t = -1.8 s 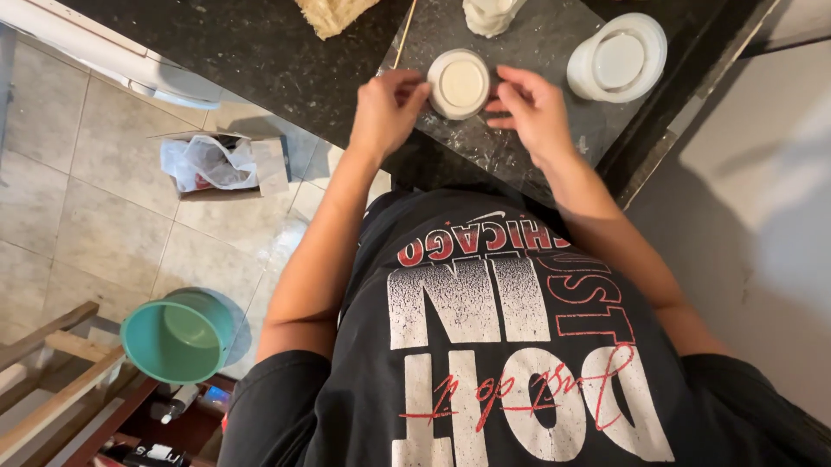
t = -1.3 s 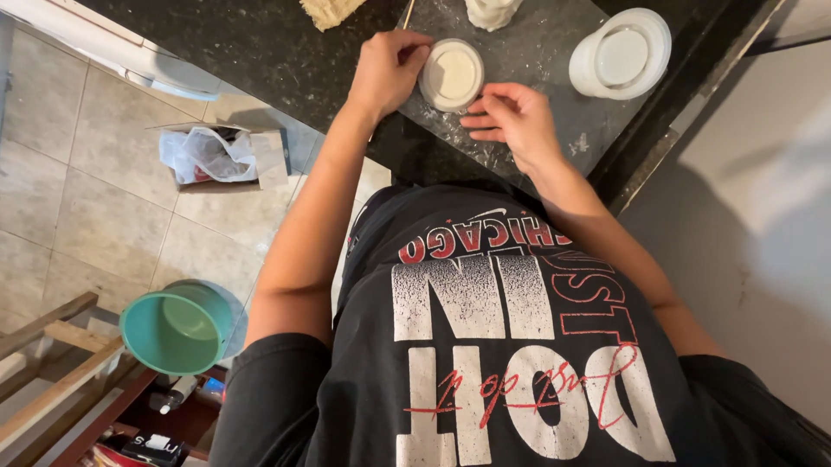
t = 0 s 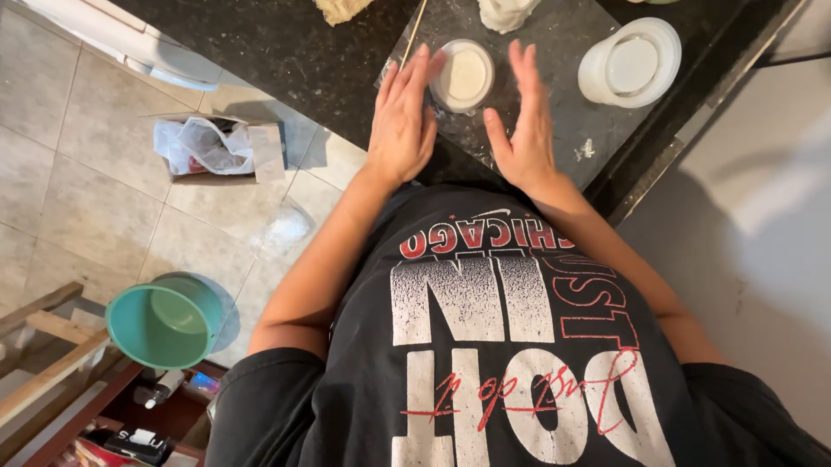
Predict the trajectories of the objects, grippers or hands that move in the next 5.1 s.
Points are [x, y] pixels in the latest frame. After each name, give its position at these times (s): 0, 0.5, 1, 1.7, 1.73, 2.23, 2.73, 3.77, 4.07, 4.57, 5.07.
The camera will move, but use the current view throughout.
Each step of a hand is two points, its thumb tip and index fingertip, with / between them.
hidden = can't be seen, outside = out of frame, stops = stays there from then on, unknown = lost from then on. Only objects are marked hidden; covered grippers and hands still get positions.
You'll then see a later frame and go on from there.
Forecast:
spoon with blue handle: hidden hidden hidden outside outside [528, 98] [487, 126] hidden hidden hidden hidden
left hand: [424, 114]/[422, 53] [329, 33]/outside outside [299, 42]/[281, 17] [300, 51]/[280, 26] [319, 82]/[301, 60] [321, 82]/[304, 61] [323, 76]/[306, 52] [452, 120]/[398, 59] [471, 115]/[430, 48] [471, 120]/[426, 47]
right hand: [486, 109]/[525, 53] outside unknown

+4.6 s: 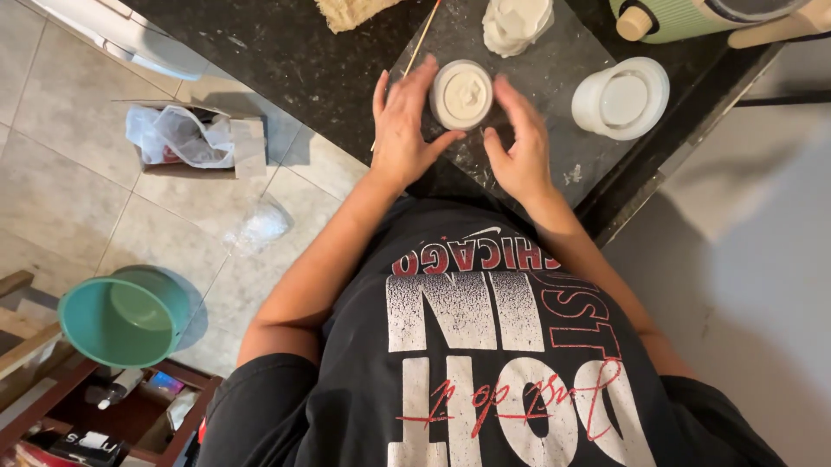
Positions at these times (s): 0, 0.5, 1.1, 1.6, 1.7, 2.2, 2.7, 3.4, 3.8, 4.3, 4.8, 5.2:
left hand: [468, 133]/[433, 65] [467, 137]/[429, 63] [418, 108]/[427, 92] [405, 96]/[414, 83] [418, 107]/[429, 95] [410, 102]/[417, 86] [424, 86]/[436, 81] [426, 91]/[436, 83] stops
right hand: [492, 129]/[497, 85] [488, 125]/[502, 76] [502, 98]/[498, 72] [506, 105]/[499, 86] [497, 103]/[493, 82] [506, 102]/[505, 81] [488, 94]/[482, 75] [486, 96]/[479, 81] [487, 101]/[480, 86] stops

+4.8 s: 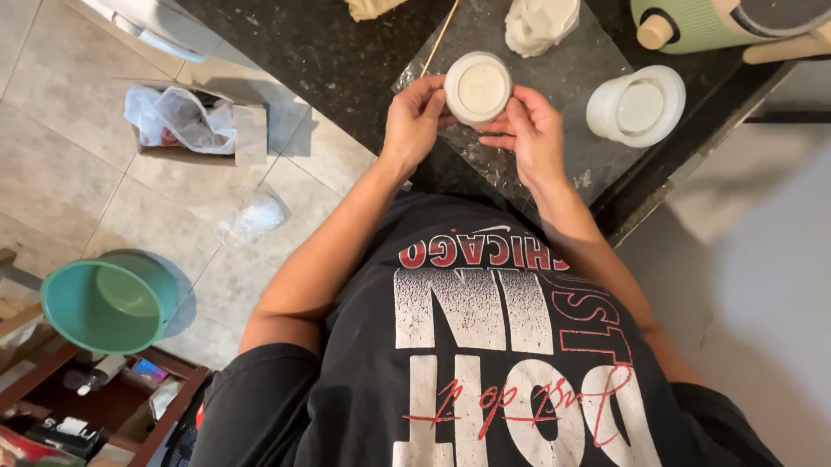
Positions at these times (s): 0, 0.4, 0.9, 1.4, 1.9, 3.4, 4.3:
wooden skewer with red mark: [432, 53] [432, 53] [430, 58] [499, 117] [587, 110] [575, 107] [577, 111]
left hand: [442, 91]/[455, 83] [442, 91]/[457, 84] [399, 106]/[401, 107] [433, 198]/[424, 196] [460, 130]/[435, 81] stops
right hand: [508, 101]/[501, 86] [508, 99]/[501, 88] [534, 115]/[530, 97] [475, 133]/[471, 118] [534, 97]/[520, 90] [522, 95]/[508, 88] [526, 98]/[511, 89]

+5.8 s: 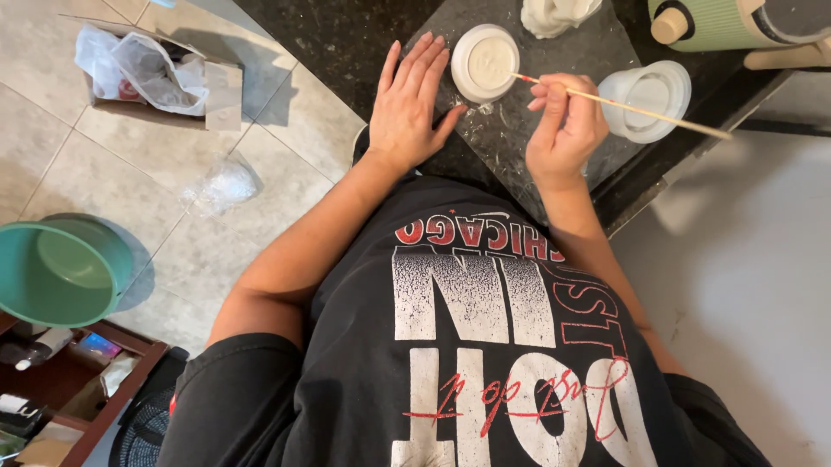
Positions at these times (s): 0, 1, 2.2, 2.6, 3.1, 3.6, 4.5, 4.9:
wooden skewer with red mark: [614, 104] [652, 115] [567, 110] [559, 84] stops
left hand: [466, 105]/[447, 53] [467, 105]/[449, 54] [481, 99]/[462, 10] [456, 88]/[449, 7] [451, 112]/[462, 20] [452, 107]/[462, 8] [443, 52]/[455, 4] [436, 94]/[435, 11]
right hand: [562, 88]/[544, 81] [607, 96]/[594, 82] [566, 93]/[575, 68] [521, 107]/[565, 59] [510, 103]/[585, 63] [502, 118]/[564, 61] [506, 110]/[543, 67] [493, 120]/[550, 70]

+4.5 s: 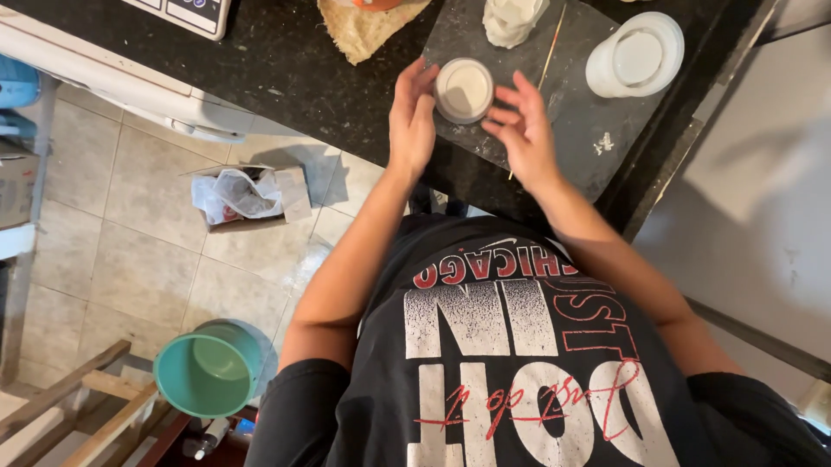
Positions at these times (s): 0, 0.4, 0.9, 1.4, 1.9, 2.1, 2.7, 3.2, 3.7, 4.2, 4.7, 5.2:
left hand: [427, 100]/[424, 62] [430, 134]/[402, 76] [439, 146]/[418, 83] [439, 141]/[411, 81] [465, 126]/[419, 83] [462, 126]/[414, 82] [464, 128]/[418, 83] [463, 127]/[415, 83] [462, 128]/[413, 82] [460, 128]/[424, 89] [464, 132]/[432, 87] [469, 131]/[427, 86]
right hand: [500, 123]/[517, 77] [488, 135]/[514, 78] [490, 130]/[524, 68] [488, 134]/[509, 74] [473, 134]/[505, 81] [474, 133]/[510, 79] [471, 134]/[503, 80] [473, 126]/[514, 70] [485, 120]/[520, 70] [491, 109]/[500, 76] [487, 115]/[493, 79] [492, 110]/[498, 72]

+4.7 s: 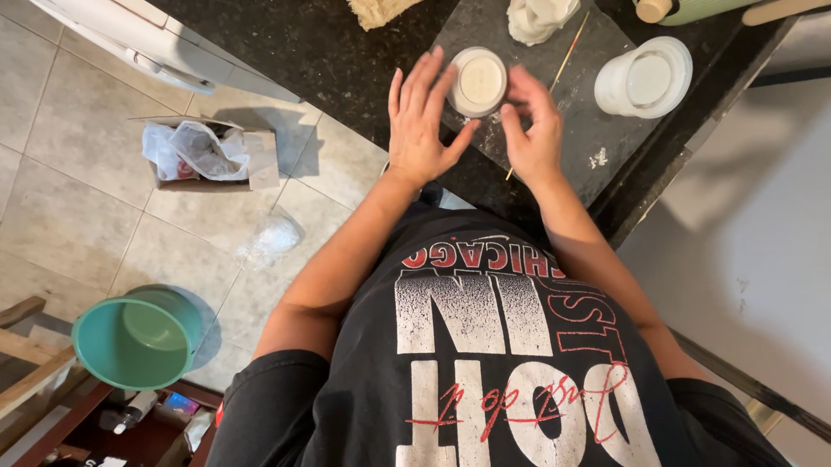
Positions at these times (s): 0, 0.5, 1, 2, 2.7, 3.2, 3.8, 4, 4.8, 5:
wooden skewer with red mark: [549, 92] [549, 92] [549, 92] [549, 92] [547, 97] [576, 101] [599, 110] [598, 106] [588, 99] [596, 98]
left hand: [479, 120]/[455, 67] [483, 120]/[450, 64] [433, 99]/[445, 47] [433, 133]/[437, 69] [435, 125]/[441, 67] [433, 121]/[439, 80] [431, 124]/[437, 89] stops
right hand: [503, 106]/[516, 70] [507, 102]/[523, 63] [509, 95]/[519, 57] [504, 108]/[523, 60] [550, 89]/[547, 75] [579, 87]/[584, 84] [573, 99]/[549, 95] [572, 96]/[546, 90] [561, 92]/[539, 88] [568, 87]/[546, 85]

